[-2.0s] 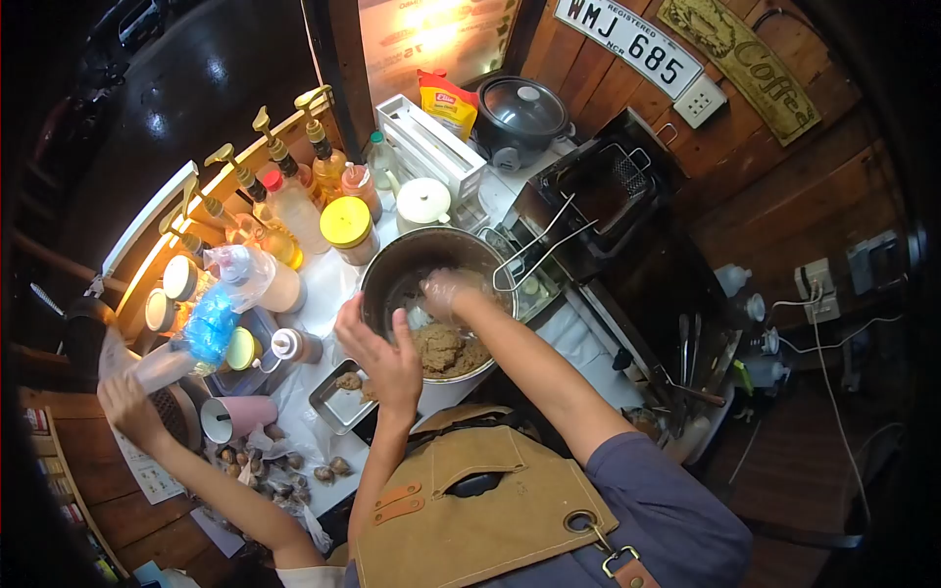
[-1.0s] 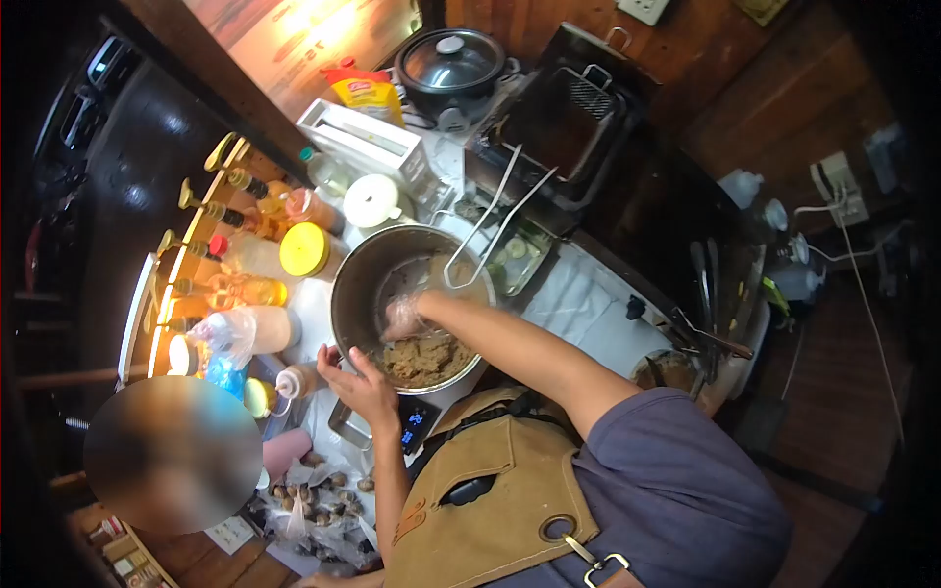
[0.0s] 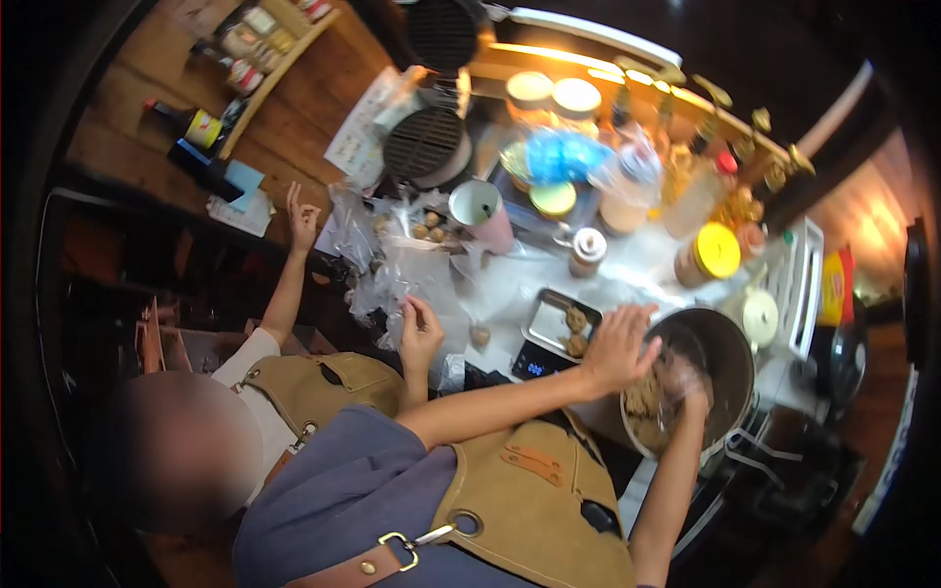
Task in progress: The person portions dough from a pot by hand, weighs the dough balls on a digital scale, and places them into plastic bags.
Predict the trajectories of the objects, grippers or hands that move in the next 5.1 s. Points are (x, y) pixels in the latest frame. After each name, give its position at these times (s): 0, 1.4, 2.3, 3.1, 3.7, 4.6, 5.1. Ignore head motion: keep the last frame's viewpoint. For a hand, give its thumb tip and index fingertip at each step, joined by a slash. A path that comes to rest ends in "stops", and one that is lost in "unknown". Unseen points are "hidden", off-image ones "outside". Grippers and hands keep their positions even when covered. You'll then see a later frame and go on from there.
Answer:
brown dough ball: hidden hidden hidden hidden (673, 367) (670, 367) (667, 389)
left hand: (655, 341)/(652, 306) (208, 156)/(166, 194) (201, 160)/(160, 202) (648, 366)/(668, 337) (636, 342)/(659, 316) (639, 334)/(653, 312) (641, 332)/(652, 311)
right hand: (655, 361)/(661, 351) (659, 361)/(665, 354) (660, 362)/(666, 356) (682, 351)/(684, 353) (678, 371)/(691, 349) (668, 378)/(672, 369) (667, 392)/(665, 389)

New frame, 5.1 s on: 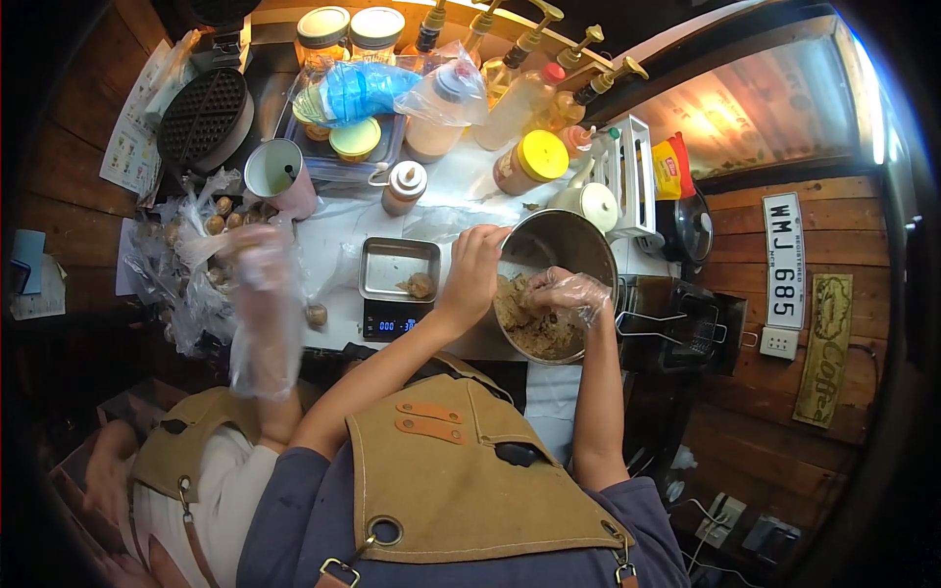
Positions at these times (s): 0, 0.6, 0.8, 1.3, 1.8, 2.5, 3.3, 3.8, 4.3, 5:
steel pot of dough: (553, 285) (555, 286) (554, 286) (553, 287) (553, 285) (524, 290) stops
brown dough ball: (532, 297) (559, 279) (560, 279) (579, 288) (570, 273) (571, 270) (549, 243) (539, 254) (415, 269) (377, 257)
left hand: (498, 254)/(507, 230) (499, 253)/(506, 229) (499, 254)/(506, 229) (494, 253)/(502, 229) (497, 252)/(505, 229) (600, 396)/(618, 395) (424, 333)/(397, 343) (432, 338)/(401, 346) (431, 346)/(405, 346) (426, 345)/(405, 346)
right hand: (534, 300)/(529, 298) (569, 249)/(553, 259) (572, 255)/(560, 263) (597, 260)/(587, 288) (585, 265)/(592, 245) (585, 257)/(567, 239) (549, 238)/(550, 215) (532, 256)/(532, 234) (395, 283)/(400, 256) (516, 251)/(516, 231)

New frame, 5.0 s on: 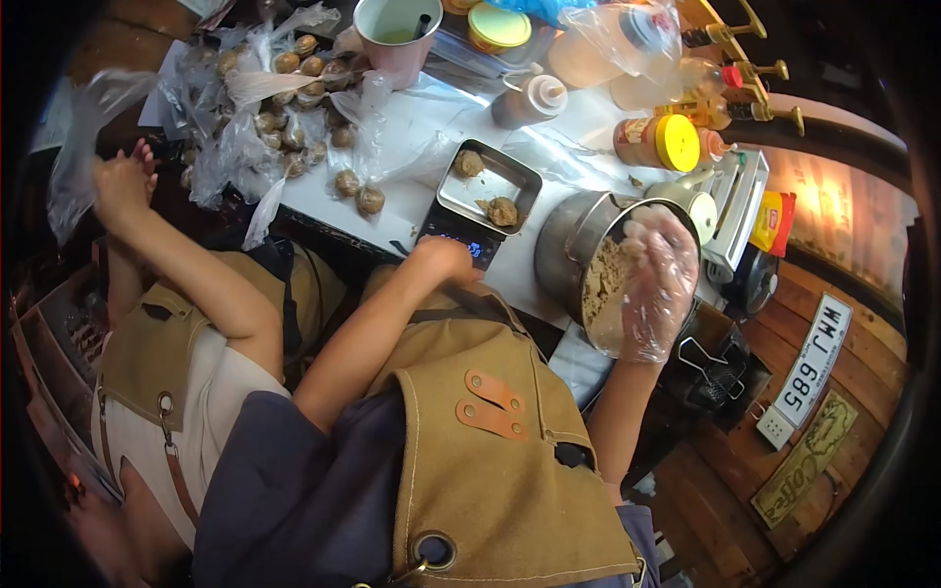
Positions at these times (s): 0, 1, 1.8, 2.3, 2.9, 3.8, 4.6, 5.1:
steel pot of dough: (615, 270) (615, 270) (615, 270) (615, 270) (615, 270) (646, 277) (637, 284) (638, 293)
brown dough ball: hidden hidden hidden hidden hidden hidden (616, 236) (664, 301)
left hand: (482, 279)/(454, 269) (477, 278)/(448, 266) (481, 279)/(450, 271) (480, 278)/(449, 270) (477, 279)/(448, 269) (645, 272)/(636, 262) (643, 225)/(628, 246) (622, 250)/(604, 264)
right hand: (656, 238)/(660, 216) (613, 286)/(608, 277) (474, 166)/(467, 158) (512, 190)/(504, 166) (662, 259)/(666, 238) (600, 223)/(598, 224) (629, 210)/(613, 212) (689, 278)/(679, 260)

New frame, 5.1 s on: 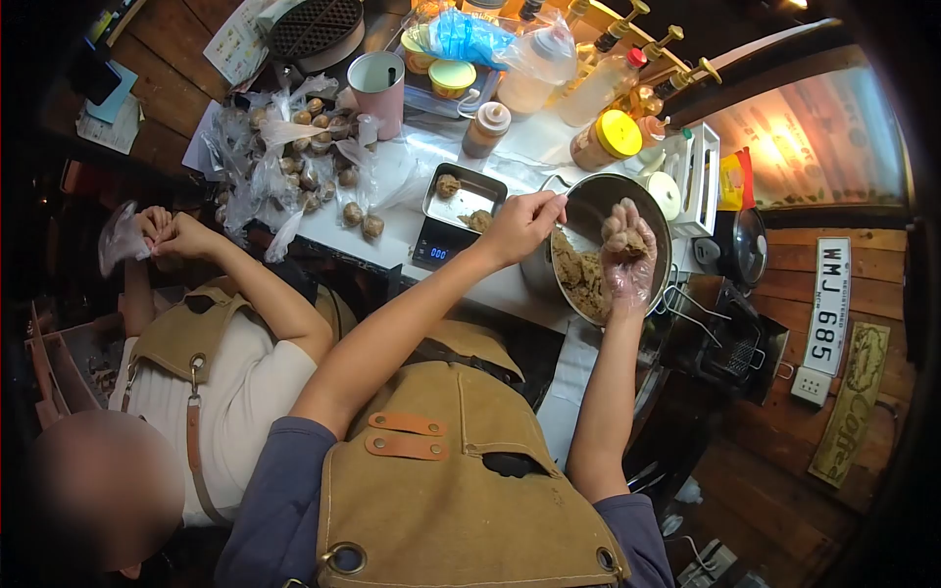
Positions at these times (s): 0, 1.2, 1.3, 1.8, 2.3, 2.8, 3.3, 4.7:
steel pot of dough: (603, 250) (603, 258) (597, 257) (587, 244) (585, 243) (589, 244) (607, 243) (599, 247)
brown dough ball: (626, 247) hidden hidden hidden hidden hidden (598, 244) (614, 233)
left hand: (563, 200)/(557, 222) (552, 241)/(548, 238) (551, 241)/(546, 236) (552, 244)/(549, 238) (549, 243)/(548, 237) (549, 241)/(547, 238) (546, 244)/(553, 228) (495, 255)/(489, 253)
right hand: (640, 219)/(627, 207) (572, 231)/(580, 221) (575, 228)/(580, 216) (568, 240)/(568, 219) (561, 242)/(553, 213) (558, 251)/(542, 212) (591, 240)/(585, 225) (632, 217)/(627, 197)

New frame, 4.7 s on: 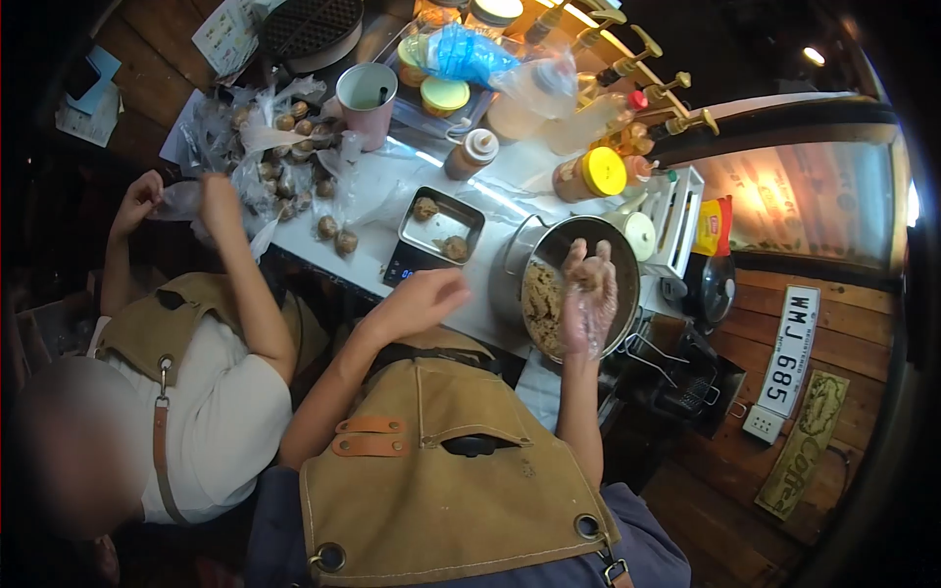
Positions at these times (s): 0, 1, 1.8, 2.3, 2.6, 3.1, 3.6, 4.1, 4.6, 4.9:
brown dough ball: (585, 275) (514, 241) (426, 224) (421, 227) (418, 229) stops
left hand: (467, 294)/(461, 291) (427, 313)/(440, 297) (423, 322)/(438, 296) (423, 313)/(438, 292) (428, 315)/(444, 290) (431, 315)/(444, 289) (428, 320)/(438, 294) stops
right hand: (606, 270)/(603, 247) (506, 240)/(500, 217) (427, 240)/(426, 207) (476, 220)/(471, 210) (513, 231)/(511, 222) (540, 240)/(540, 230) (549, 272)/(549, 265) (551, 276)/(553, 276) (573, 262)/(564, 246) (469, 228)/(468, 213)

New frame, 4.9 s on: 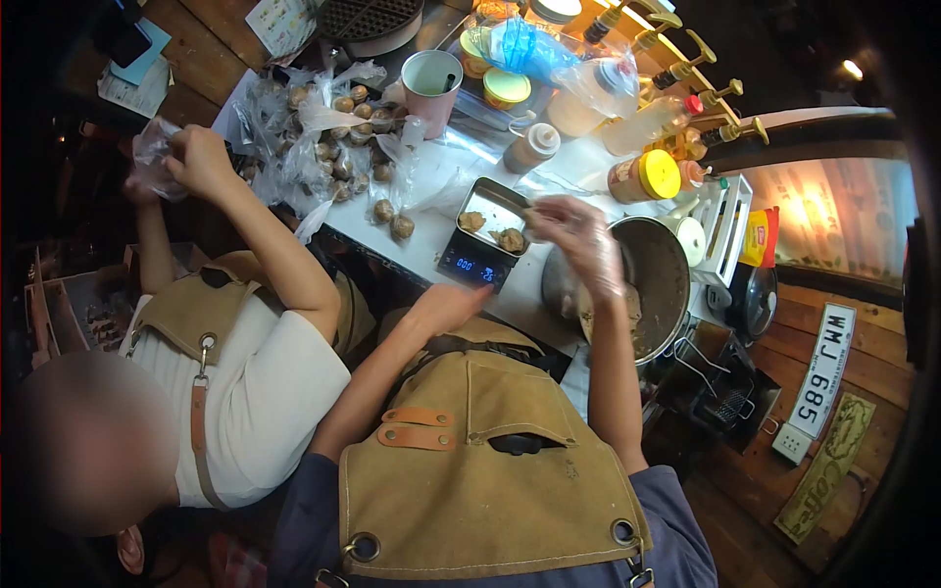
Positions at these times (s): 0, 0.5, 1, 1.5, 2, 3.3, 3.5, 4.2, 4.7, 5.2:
right hand: (535, 220)/(534, 205) (479, 217)/(472, 212) (591, 217)/(587, 201) (619, 265)/(618, 256) (602, 270)/(605, 264) (624, 264)/(626, 257) (615, 262)/(616, 255) (602, 289)/(597, 269) (624, 258)/(619, 230) (486, 207)/(490, 197)

